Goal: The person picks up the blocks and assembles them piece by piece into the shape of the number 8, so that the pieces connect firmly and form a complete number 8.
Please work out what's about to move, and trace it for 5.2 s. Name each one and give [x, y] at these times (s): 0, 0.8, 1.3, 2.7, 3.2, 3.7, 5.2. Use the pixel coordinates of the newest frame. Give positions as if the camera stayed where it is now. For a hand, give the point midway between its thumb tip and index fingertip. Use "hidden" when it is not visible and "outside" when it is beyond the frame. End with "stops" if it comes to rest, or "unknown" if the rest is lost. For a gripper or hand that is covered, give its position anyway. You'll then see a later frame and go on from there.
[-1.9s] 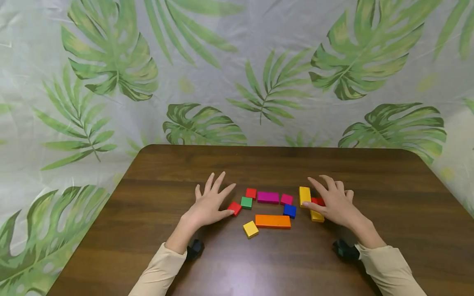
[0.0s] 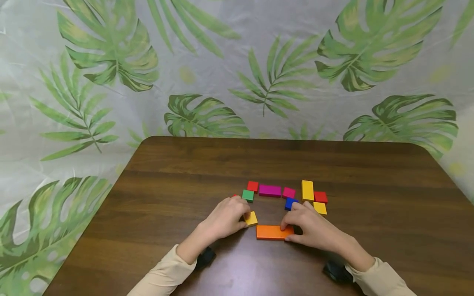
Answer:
red square block: [236, 200] [236, 200] hidden [246, 204] [252, 207] stops
left hand: [251, 222] [252, 222] [245, 215] [249, 208] [252, 208] [253, 208] [263, 237]

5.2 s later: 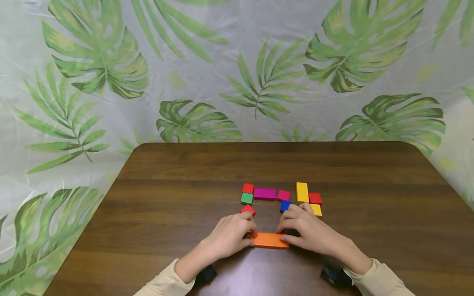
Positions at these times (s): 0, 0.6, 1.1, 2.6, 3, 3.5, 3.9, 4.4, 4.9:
blue square block: [286, 206] [286, 207] [285, 218] [286, 228] stops
pink square block: [284, 195] [284, 195] [284, 195] [284, 195] [284, 195] [282, 196] [283, 199] [282, 211] [282, 212]
right hand: [281, 234] [289, 209] [289, 221] [291, 218] [293, 200] [287, 197] [287, 202] [287, 214] [286, 215]

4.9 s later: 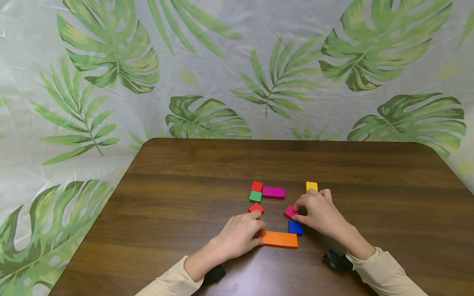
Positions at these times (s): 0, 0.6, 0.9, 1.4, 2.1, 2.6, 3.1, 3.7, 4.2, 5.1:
purple rectangular block: [274, 192] [274, 192] [274, 192] [274, 192] [274, 192] [273, 195] [272, 201] stops
left hand: [265, 238] [265, 239] [265, 239] [265, 238] [265, 239] [265, 238] [265, 238] [265, 238] [264, 239] [264, 228]
right hand: [296, 215] [296, 216] [297, 216] [297, 215] [287, 195] [284, 198] [282, 204] [282, 207] [289, 218] [295, 241]

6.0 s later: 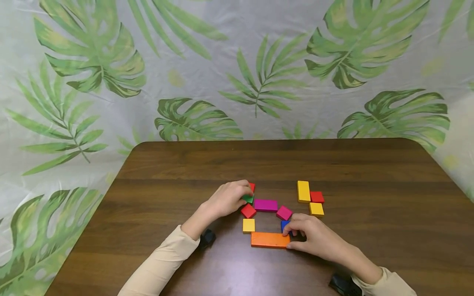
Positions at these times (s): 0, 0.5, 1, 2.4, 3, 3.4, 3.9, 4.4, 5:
green square block: [247, 199] [247, 197] [241, 197] [242, 253] [247, 251] stops
red square block: [251, 187] [251, 187] [251, 187] [251, 187] [251, 187] [251, 187] [250, 186] [250, 187] [233, 199]
left hand: [252, 199] [246, 197] [242, 198] [244, 254] [249, 253] [245, 235] [247, 192] [250, 188] [235, 201]

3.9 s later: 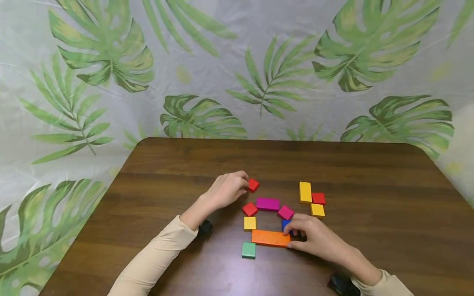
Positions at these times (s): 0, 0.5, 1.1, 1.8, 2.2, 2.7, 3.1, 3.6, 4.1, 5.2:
red square block: [253, 185] [253, 186] [235, 197] [225, 234] [227, 253] [237, 270] [244, 270] [248, 269] stops
left hand: [250, 191] [253, 187] [237, 200] [228, 237] [230, 257] [237, 271] [246, 272] [250, 270] [252, 250] [257, 240]
right hand: [288, 240] [288, 240] [288, 240] [288, 240] [287, 239] [287, 239] [287, 239] [287, 239] [287, 241] [317, 210]

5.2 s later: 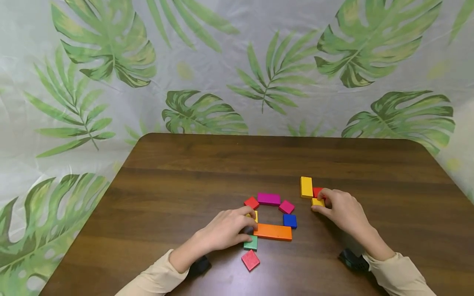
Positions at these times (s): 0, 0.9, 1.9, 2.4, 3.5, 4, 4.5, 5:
yellow square block: [318, 204] [313, 235] [294, 247] stops
red square block: [318, 192] [318, 192] [318, 192] [318, 192] [320, 194] [324, 211] [323, 238] [315, 260]
right hand: [318, 205] [315, 236] [297, 249] [303, 230] [322, 197] [324, 214] [324, 241] [316, 263]

